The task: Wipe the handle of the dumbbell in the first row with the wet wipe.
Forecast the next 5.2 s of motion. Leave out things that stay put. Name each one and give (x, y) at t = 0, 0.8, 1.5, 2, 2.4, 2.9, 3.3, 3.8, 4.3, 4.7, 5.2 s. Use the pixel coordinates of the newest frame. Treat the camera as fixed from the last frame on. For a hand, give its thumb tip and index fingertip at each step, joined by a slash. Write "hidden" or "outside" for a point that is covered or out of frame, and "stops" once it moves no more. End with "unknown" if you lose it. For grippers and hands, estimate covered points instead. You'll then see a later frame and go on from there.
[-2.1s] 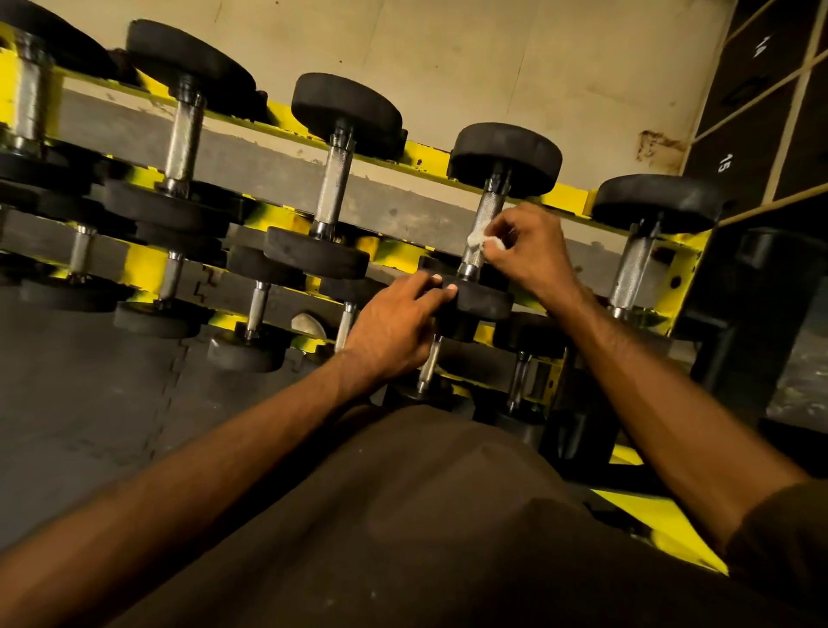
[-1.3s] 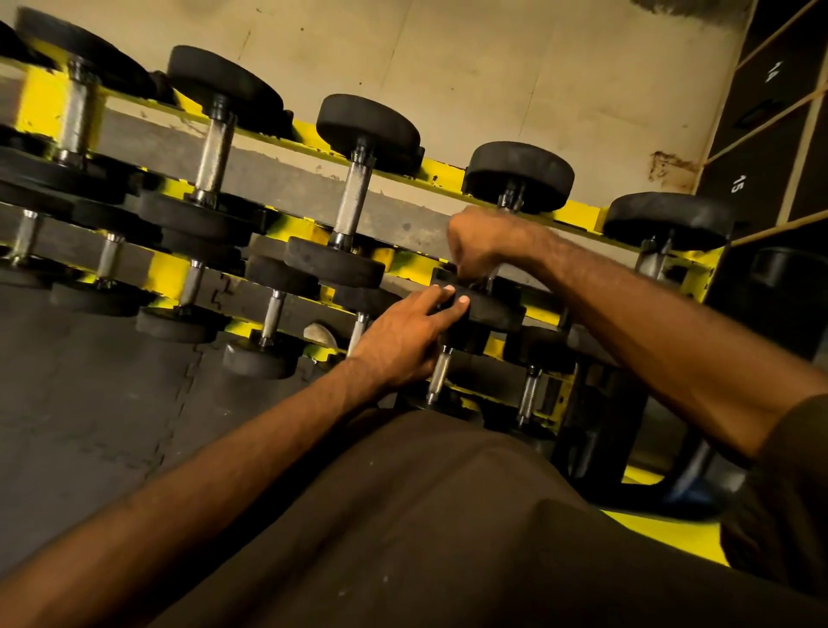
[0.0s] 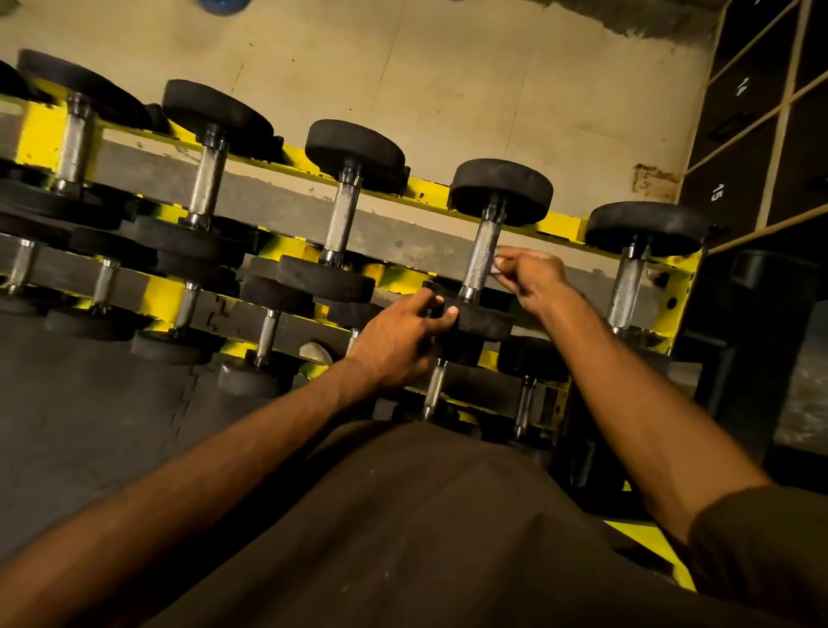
small white wet wipe: (495, 268) (489, 262) (467, 248) (467, 274) (466, 295) (483, 258) (486, 266) (469, 236) (483, 218) (472, 241) (458, 269)
right hand: (497, 265)/(496, 252) (492, 269)/(498, 258) (466, 246)/(462, 236) (448, 272)/(454, 266) (477, 297)/(475, 291) (483, 259)/(486, 251) (483, 269)/(491, 257) (498, 228)/(480, 228) (487, 222)/(489, 212) (467, 259)/(465, 253) (460, 269)/(459, 265)

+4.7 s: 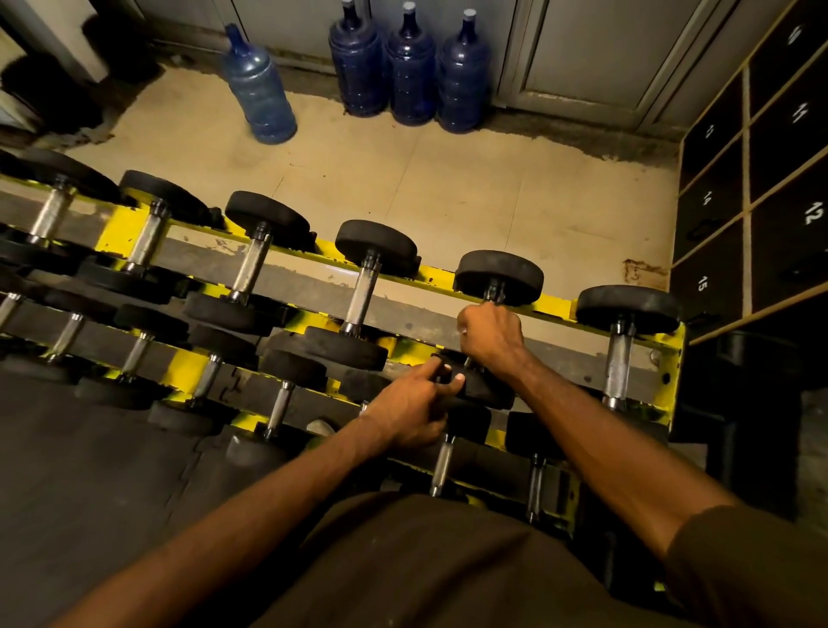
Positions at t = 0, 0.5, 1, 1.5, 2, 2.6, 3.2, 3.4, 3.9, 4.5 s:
small white wet wipe: (471, 315) (460, 340) (490, 327) (501, 312) (482, 311) (467, 348) (459, 333) (481, 319) (499, 322) (476, 296)
right hand: (468, 331)/(466, 326) (462, 339)/(461, 337) (488, 329)/(491, 322) (496, 308)/(501, 304) (480, 319)/(484, 309) (467, 346)/(462, 343) (456, 334)/(457, 328) (478, 326)/(481, 325) (494, 317)/(493, 313) (484, 301)/(482, 289)

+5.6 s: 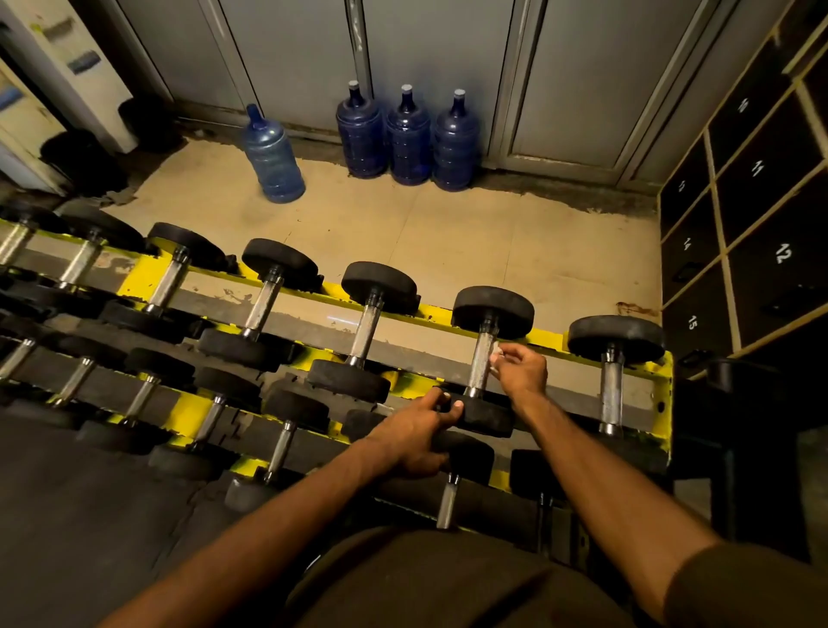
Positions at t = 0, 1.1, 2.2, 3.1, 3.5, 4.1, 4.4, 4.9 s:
small white wet wipe: (495, 355) (501, 382) (706, 466) (618, 419) (621, 427) (625, 439) (593, 431) (608, 433)
left hand: (448, 453)/(461, 396) (500, 399)/(500, 368) (634, 479)/(649, 465) (628, 456)/(613, 433) (620, 458)/(611, 439) stops
right hand: (491, 361)/(494, 348) (506, 381)/(506, 360) (710, 475)/(726, 457) (623, 421)/(612, 411) (590, 418)/(592, 417) (631, 441)/(628, 435) (610, 433)/(603, 429) (627, 441)/(611, 430)

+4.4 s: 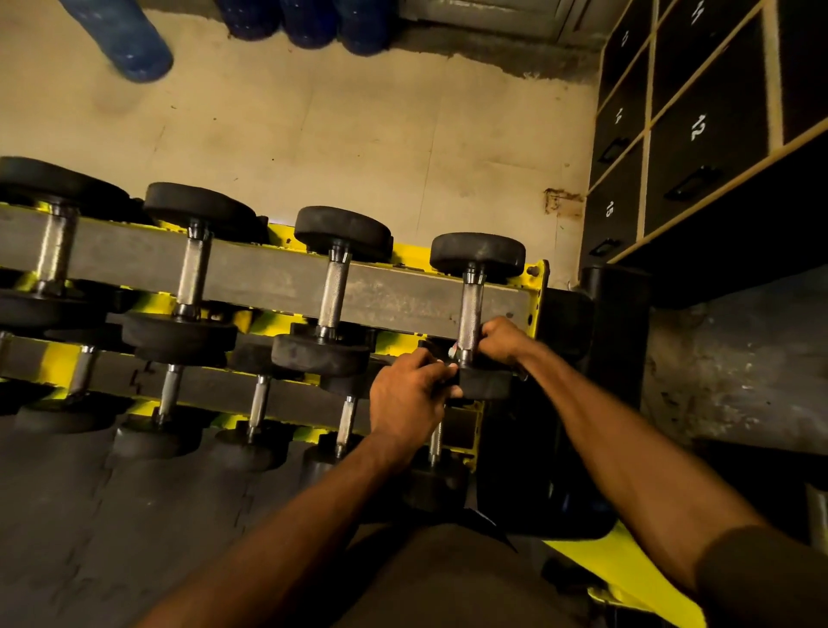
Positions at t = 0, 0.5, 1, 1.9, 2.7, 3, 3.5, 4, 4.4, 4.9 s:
small white wet wipe: (454, 351) (465, 353) (477, 356) (458, 347) hidden hidden (477, 316) (481, 317) (479, 324) (478, 347)
left hand: (456, 387)/(450, 369) (457, 386)/(453, 369) (444, 399)/(445, 377) (450, 383)/(446, 365) (445, 380)/(450, 358) (447, 389)/(452, 367) (457, 390)/(447, 364) (458, 389)/(458, 362) (453, 391)/(451, 367) (451, 392)/(450, 368)
right hand: (471, 352)/(465, 348) (483, 360)/(472, 348) (478, 361)/(475, 355) (460, 347)/(458, 337) (451, 341)/(453, 343) (452, 342)/(448, 341) (480, 319)/(480, 305) (480, 318)/(487, 311) (477, 331)/(483, 322) (487, 355)/(483, 344)

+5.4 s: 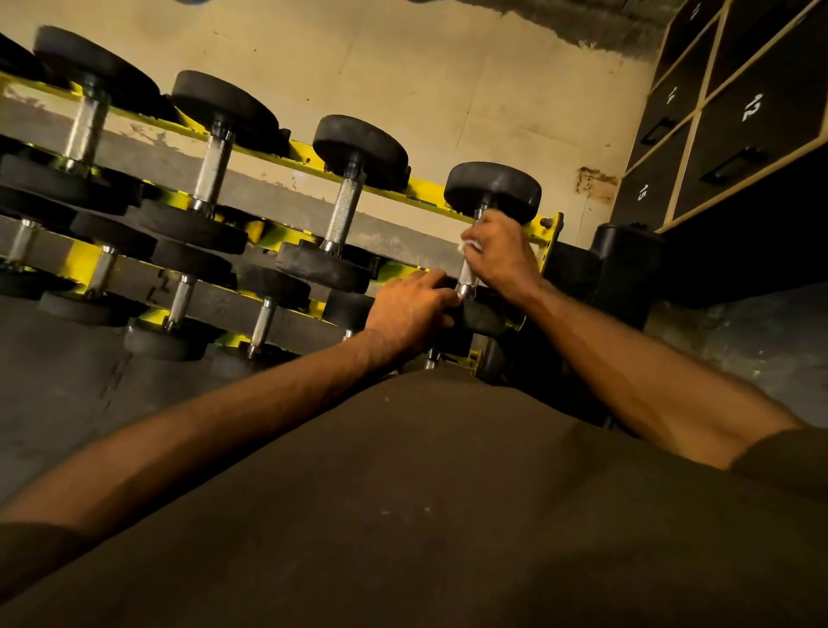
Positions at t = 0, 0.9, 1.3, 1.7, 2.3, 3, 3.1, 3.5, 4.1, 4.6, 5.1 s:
small white wet wipe: (466, 246) (474, 264) (485, 266) (488, 264) (485, 228) (457, 233) (461, 236) (475, 246) (480, 266) (484, 281) (486, 265)
right hand: (466, 244)/(463, 236) (479, 266)/(482, 263) (486, 266)/(488, 262) (489, 250)/(484, 250) (481, 224)/(490, 216) (466, 236)/(463, 234) (457, 250)/(457, 249) (474, 244)/(478, 241) (484, 289)/(473, 276) (487, 273)/(484, 265) (490, 262)/(492, 252)

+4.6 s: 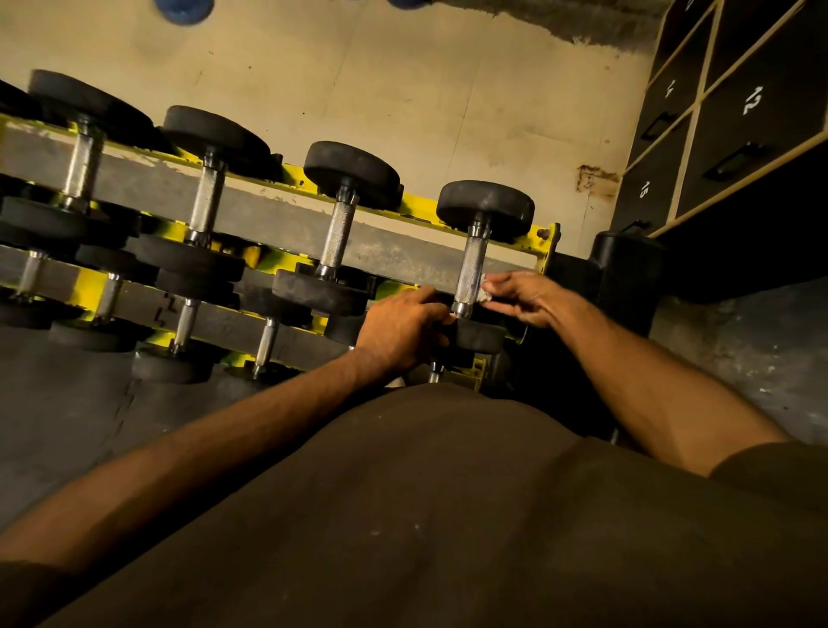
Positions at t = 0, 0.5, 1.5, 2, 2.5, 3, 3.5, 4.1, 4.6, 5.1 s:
small white wet wipe: (484, 294) (485, 278) hidden hidden (478, 263) (452, 303) (465, 306) (467, 297) (469, 289) (493, 235)
right hand: (487, 286)/(483, 277) (488, 275)/(490, 265) (451, 275)/(451, 266) (450, 302)/(448, 299) (475, 271)/(478, 264) (480, 309)/(465, 306) (471, 311)/(468, 303) (439, 296)/(444, 290) (473, 288)/(471, 280) (496, 232)/(499, 227)

